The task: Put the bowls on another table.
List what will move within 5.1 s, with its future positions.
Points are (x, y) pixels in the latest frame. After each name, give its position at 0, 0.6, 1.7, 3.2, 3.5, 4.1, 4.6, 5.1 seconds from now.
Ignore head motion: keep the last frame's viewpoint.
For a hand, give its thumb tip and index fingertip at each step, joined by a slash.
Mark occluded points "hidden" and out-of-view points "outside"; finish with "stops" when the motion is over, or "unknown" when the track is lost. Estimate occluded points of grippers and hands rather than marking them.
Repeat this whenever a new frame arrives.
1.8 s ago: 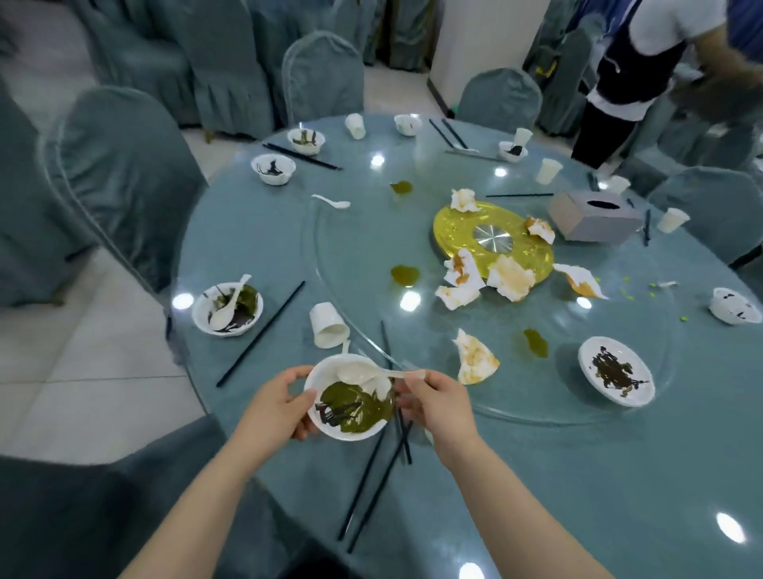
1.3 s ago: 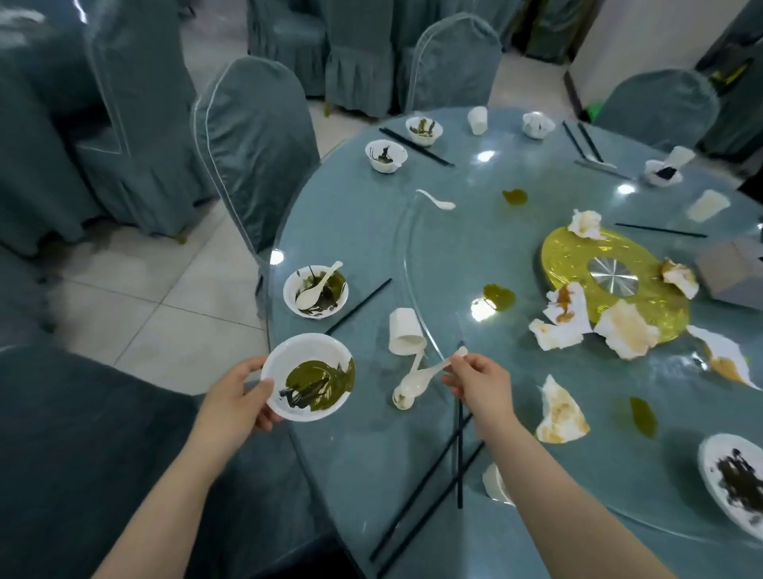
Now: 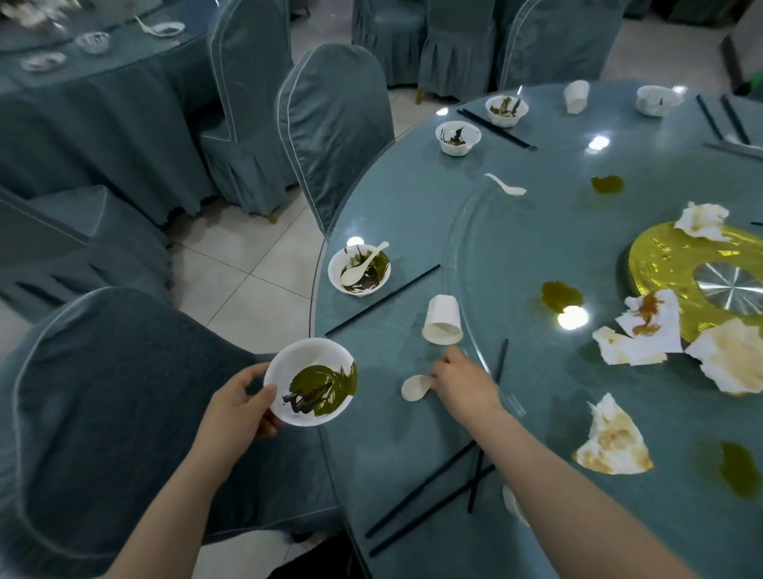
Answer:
white bowl with green sauce: (310, 382) (283, 354) (282, 270) (347, 302) (358, 302) (270, 282) outside outside
white soup spoon: (361, 266) (361, 266) (360, 279) (412, 382) (414, 390) (385, 334) (153, 300) outside
left hand: (273, 384)/(277, 362) (245, 359)/(247, 340) (254, 271)/(258, 259) (323, 311)/(327, 303) (331, 309)/(333, 301) (236, 300)/(242, 283) outside outside
right hand: (443, 377)/(441, 376) (399, 345)/(400, 338) (374, 267)/(370, 273) (434, 378)/(418, 360) (447, 388)/(434, 372) (417, 363)/(403, 352) (170, 339)/(158, 328) outside

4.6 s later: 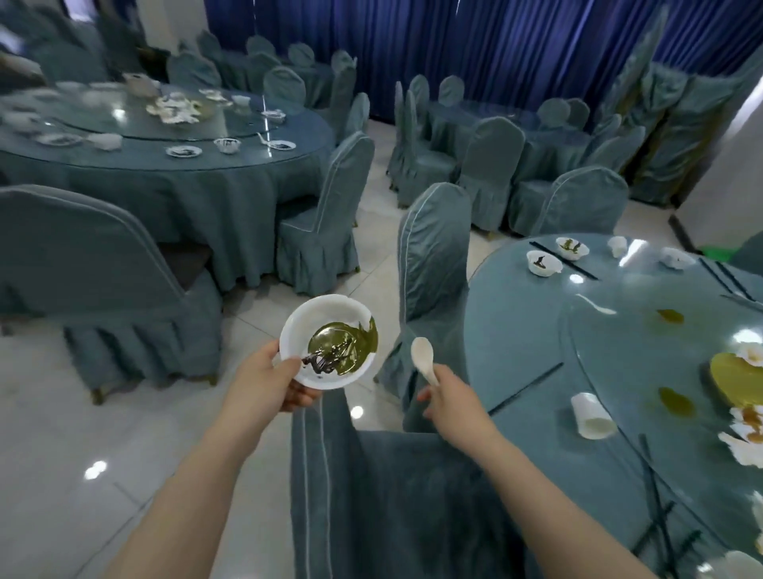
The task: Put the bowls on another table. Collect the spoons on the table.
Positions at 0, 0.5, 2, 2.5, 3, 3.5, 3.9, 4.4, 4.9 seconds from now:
white bowl with green sauce: (328, 341) (134, 335) (357, 148) (432, 140) (475, 141) (542, 161) (573, 191) (583, 232) (570, 250)
white soup spoon: (424, 359) (275, 300) (423, 169) (479, 164) (506, 162) (544, 196) (545, 213) (538, 241) (550, 250)
left hand: (293, 363)/(305, 348) (86, 358)/(108, 338) (343, 146)/(348, 145) (418, 140)/(423, 139) (465, 137)/(470, 138) (534, 157)/(539, 157) (571, 187)/(576, 188) (587, 227)/(590, 231) (579, 245)/(586, 254)
right hand: (435, 394)/(420, 383) (284, 330)/(273, 320) (421, 191)/(421, 185) (477, 180)/(474, 182) (501, 177)/(499, 178) (538, 210)/(537, 208) (537, 227)/(528, 222) (527, 251)/(524, 246) (542, 260)/(540, 257)

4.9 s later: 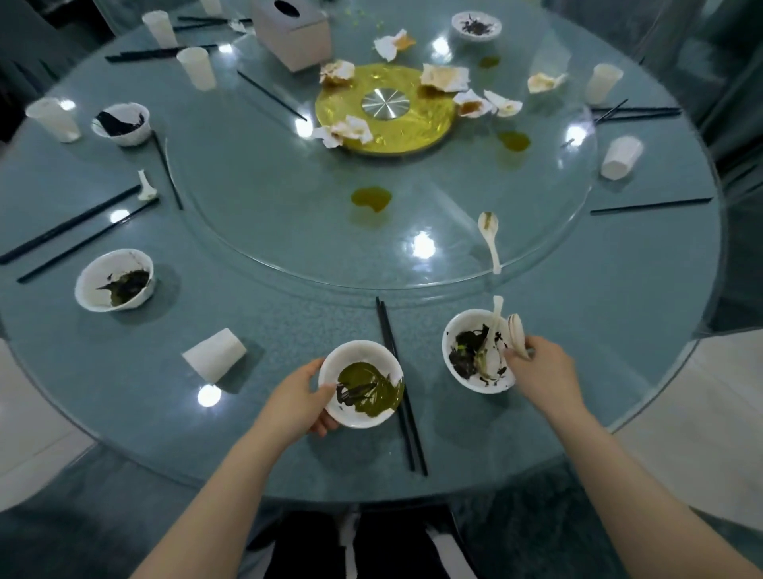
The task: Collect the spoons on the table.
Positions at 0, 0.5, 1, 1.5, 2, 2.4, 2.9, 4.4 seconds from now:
white bowl with dark scraps: (480, 351) (359, 384) (360, 386) (348, 382) (348, 382) (350, 380) (322, 341) (349, 229)
white soup spoon: (517, 337) (398, 364) (399, 361) (350, 382) (348, 378) (374, 357) (425, 329) (492, 226)
white soup spoon: (494, 340) (375, 371) (365, 373) (361, 337) hidden hidden hidden hidden
left hand: (332, 383)/(333, 358) (301, 388)/(308, 377) (329, 388)/(331, 376) (295, 372)/(302, 366) (300, 369)/(303, 369) (328, 378)/(326, 375) (294, 345)/(299, 337) (322, 243)/(324, 236)
right hand: (506, 350)/(507, 360) (387, 378)/(391, 376) (404, 381)/(401, 378) (386, 377)/(370, 366) (394, 379)/(379, 377) (413, 358)/(407, 358) (434, 344)/(445, 347) (491, 235)/(500, 239)

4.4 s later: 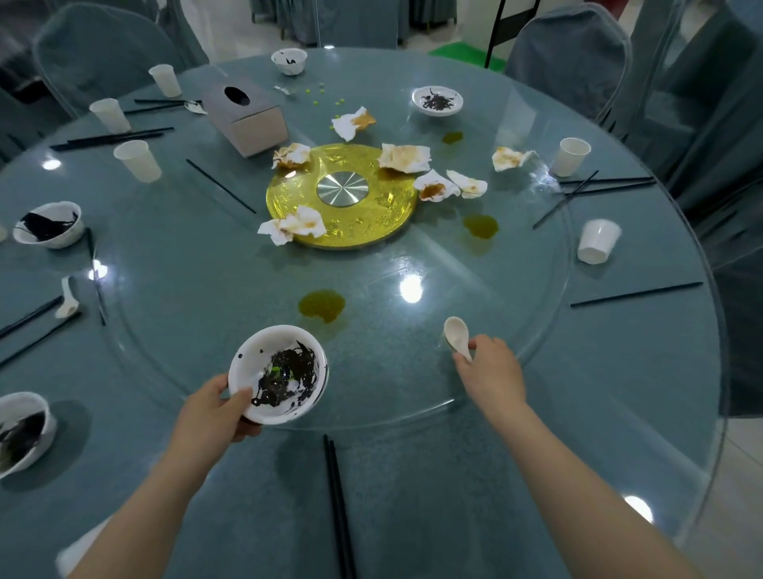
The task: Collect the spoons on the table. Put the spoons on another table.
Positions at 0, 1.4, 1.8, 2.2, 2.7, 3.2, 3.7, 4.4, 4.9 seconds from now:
white bowl with dark scraps: (278, 374) (209, 416) (111, 476) outside outside outside outside outside hidden
white soup spoon: (458, 337) (434, 349) (364, 367) (228, 459) (90, 520) (126, 398) (131, 383) outside hidden
left hand: (247, 390)/(252, 377) (179, 440)/(183, 426) (81, 508)/(87, 494) outside outside outside outside outside unknown
right hand: (458, 349)/(469, 350) (443, 366)/(451, 374) (377, 379)/(383, 383) (244, 479)/(252, 477) (110, 539)/(111, 536) (139, 413)/(135, 419) (142, 396)/(139, 392) outside unknown

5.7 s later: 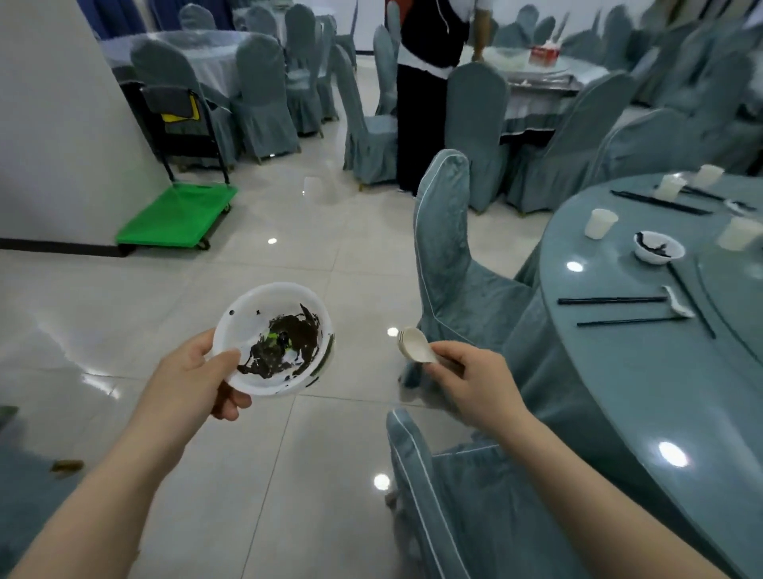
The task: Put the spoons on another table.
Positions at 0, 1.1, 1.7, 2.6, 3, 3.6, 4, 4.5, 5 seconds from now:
white bowl with dark scraps: (273, 339) (422, 170) (505, 149) (578, 181) (592, 187) (592, 184) (576, 181) (639, 198) (662, 238)
white soup spoon: (420, 347) (511, 240) (602, 262) (665, 289) (638, 297) (682, 303) (662, 296) (710, 294) (758, 301)
white soup spoon: (677, 303) (677, 303) (677, 303) (677, 303) (677, 303) (655, 316) (652, 300) hidden hidden
left hand: (232, 353)/(252, 345) (399, 168)/(409, 168) (486, 148)/(491, 150) (561, 176)/(565, 177) (574, 184)/(580, 185) (574, 176)/(580, 179) (561, 173)/(565, 176) (623, 190)/(632, 191) (650, 227)/(652, 232)
right hand: (427, 365)/(421, 354) (507, 253)/(504, 247) (591, 279)/(578, 274) (666, 297)/(673, 295) (644, 305)/(633, 301) (664, 301)/(674, 316) (654, 304)/(663, 313) (695, 304)/(694, 302) (753, 313)/(752, 308)

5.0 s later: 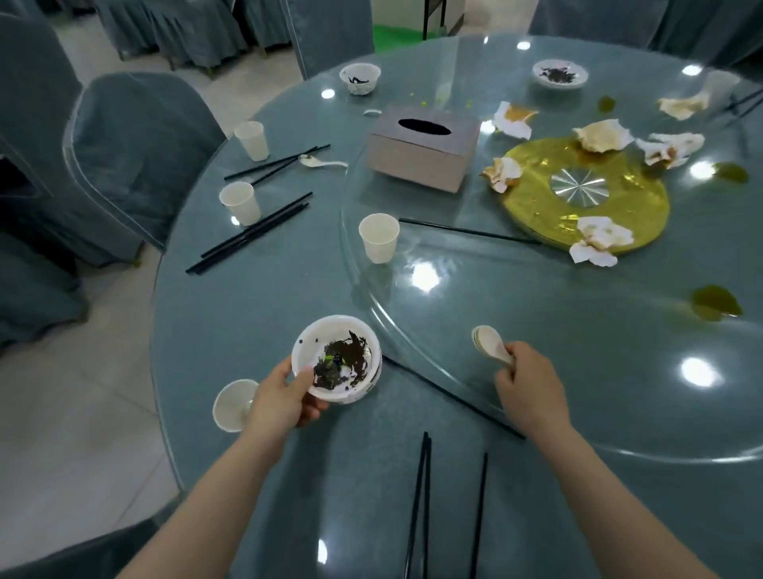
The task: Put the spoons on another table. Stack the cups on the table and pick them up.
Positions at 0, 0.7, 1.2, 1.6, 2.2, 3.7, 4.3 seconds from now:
white bowl with dark scraps: (336, 359) (334, 358) (281, 338) outside hidden outside outside
white soup spoon: (492, 345) (495, 347) (471, 359) (293, 422) hidden outside outside
left hand: (308, 366)/(314, 358) (317, 376)/(324, 378) (255, 368)/(264, 362) outside unknown
right hand: (508, 370)/(502, 366) (510, 372)/(497, 352) (472, 389)/(468, 370) (318, 451)/(298, 438) unknown

